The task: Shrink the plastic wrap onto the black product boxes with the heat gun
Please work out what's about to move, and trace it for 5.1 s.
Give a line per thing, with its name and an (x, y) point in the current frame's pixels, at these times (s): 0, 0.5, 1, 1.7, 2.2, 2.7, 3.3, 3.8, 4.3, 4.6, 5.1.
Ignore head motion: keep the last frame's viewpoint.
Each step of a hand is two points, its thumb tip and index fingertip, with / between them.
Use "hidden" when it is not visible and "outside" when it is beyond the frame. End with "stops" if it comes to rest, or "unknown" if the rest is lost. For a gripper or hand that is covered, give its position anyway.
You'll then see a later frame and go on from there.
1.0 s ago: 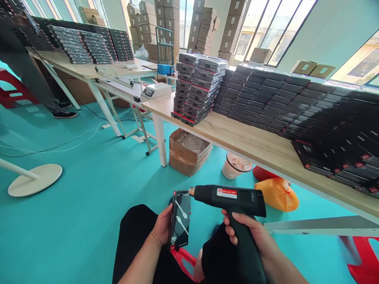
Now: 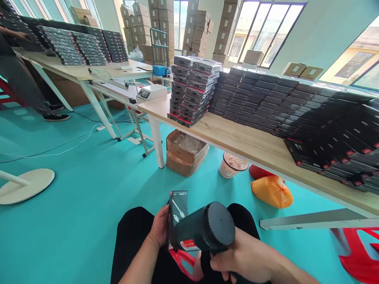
black heat gun: (204, 229) (217, 186) (216, 205) (232, 218) (209, 221) (232, 215) (238, 218) (233, 224) (224, 202) (219, 192) (213, 217)
black shrink-wrapped product box: (178, 215) (177, 220) (175, 216) (166, 202) (161, 202) (166, 203) (167, 209) (166, 209) (173, 214) (177, 222) (174, 218)
left hand: (172, 204)/(180, 204) (171, 203)/(180, 203) (170, 203)/(178, 201) (157, 198)/(161, 199) (160, 197)/(165, 198) (157, 198)/(162, 198) (159, 205)/(166, 195) (161, 208)/(164, 202) (169, 209)/(169, 205) (174, 214)/(175, 208) (170, 210)/(171, 208)
right hand: (209, 254)/(211, 258) (212, 213)/(210, 211) (217, 241)/(216, 244) (224, 243)/(215, 245) (213, 248)/(216, 261) (227, 239)/(218, 236) (236, 238)/(226, 235) (236, 248)/(226, 245) unknown

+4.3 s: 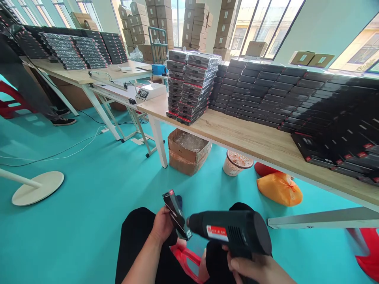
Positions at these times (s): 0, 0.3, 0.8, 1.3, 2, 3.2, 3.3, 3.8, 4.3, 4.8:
black heat gun: (227, 204) (222, 193) (216, 219) (249, 230) (207, 212) (216, 198) (227, 200) (206, 227) (214, 229) (216, 238)
black shrink-wrapped product box: (176, 215) (180, 223) (178, 219) (169, 217) (176, 219) (177, 219) (179, 221) (179, 213) (176, 216) (167, 210)
left hand: (172, 210)/(172, 206) (177, 215)/(178, 209) (174, 211)/(174, 208) (166, 200)/(179, 199) (171, 203)/(181, 203) (173, 204)/(179, 205) (174, 204)/(181, 206) (173, 205)/(179, 206) (169, 204)/(178, 202) (163, 201)/(171, 198)

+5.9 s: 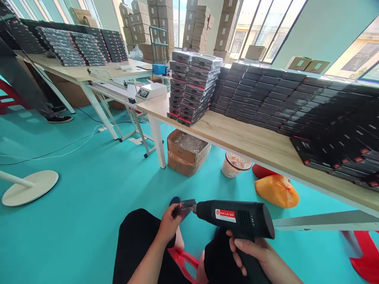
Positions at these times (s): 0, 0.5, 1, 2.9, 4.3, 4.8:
black heat gun: (236, 218) (229, 208) (236, 207) (228, 230) hidden (225, 247)
black shrink-wrapped product box: (185, 207) (184, 212) (185, 212) (172, 216) (165, 217) (172, 212)
left hand: (182, 216)/(184, 207) (178, 219)/(183, 209) (180, 215)/(180, 208) (167, 203)/(172, 206) (162, 204)/(166, 211) (171, 204)/(163, 199)
right hand: (235, 233)/(229, 234) (224, 233)/(221, 234) (232, 230)/(228, 232) (228, 260)/(228, 265) unknown

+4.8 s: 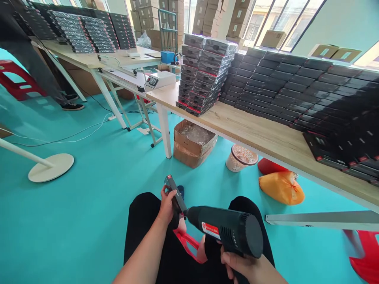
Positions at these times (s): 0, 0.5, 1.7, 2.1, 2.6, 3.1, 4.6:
black heat gun: (225, 227) (237, 215) (246, 194) (223, 196) (220, 198) (239, 196) (222, 195)
black shrink-wrapped product box: (175, 196) (177, 197) (187, 193) (180, 196) (180, 196) (187, 194) (179, 205)
left hand: (175, 189)/(168, 184) (170, 188)/(181, 187) (188, 198)/(185, 190) (186, 201)/(187, 192) (183, 200)/(186, 192) (182, 196)/(184, 190) (173, 191)/(177, 188)
right hand: (220, 250)/(218, 261) (242, 231)/(231, 232) (248, 207)/(241, 208) (227, 214)/(222, 213) (219, 217)/(217, 217) (235, 211)/(230, 212) (224, 221)/(219, 220)

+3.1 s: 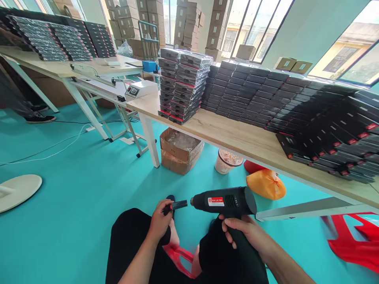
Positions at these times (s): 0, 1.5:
black heat gun: (225, 202) (208, 205)
black shrink-wrapped product box: (176, 206) (168, 219)
left hand: (170, 209)/(172, 202) (160, 205)/(164, 201)
right hand: (222, 219)/(218, 220) (210, 233)/(206, 231)

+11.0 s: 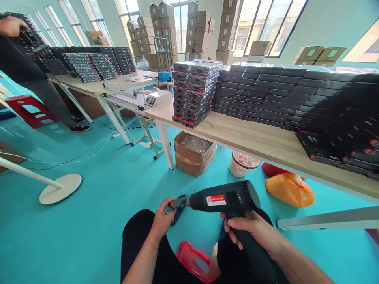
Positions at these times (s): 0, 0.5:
black heat gun: (226, 199) (217, 194)
black shrink-wrapped product box: (177, 204) (179, 218)
right hand: (226, 218)/(222, 217) (220, 214)/(214, 213)

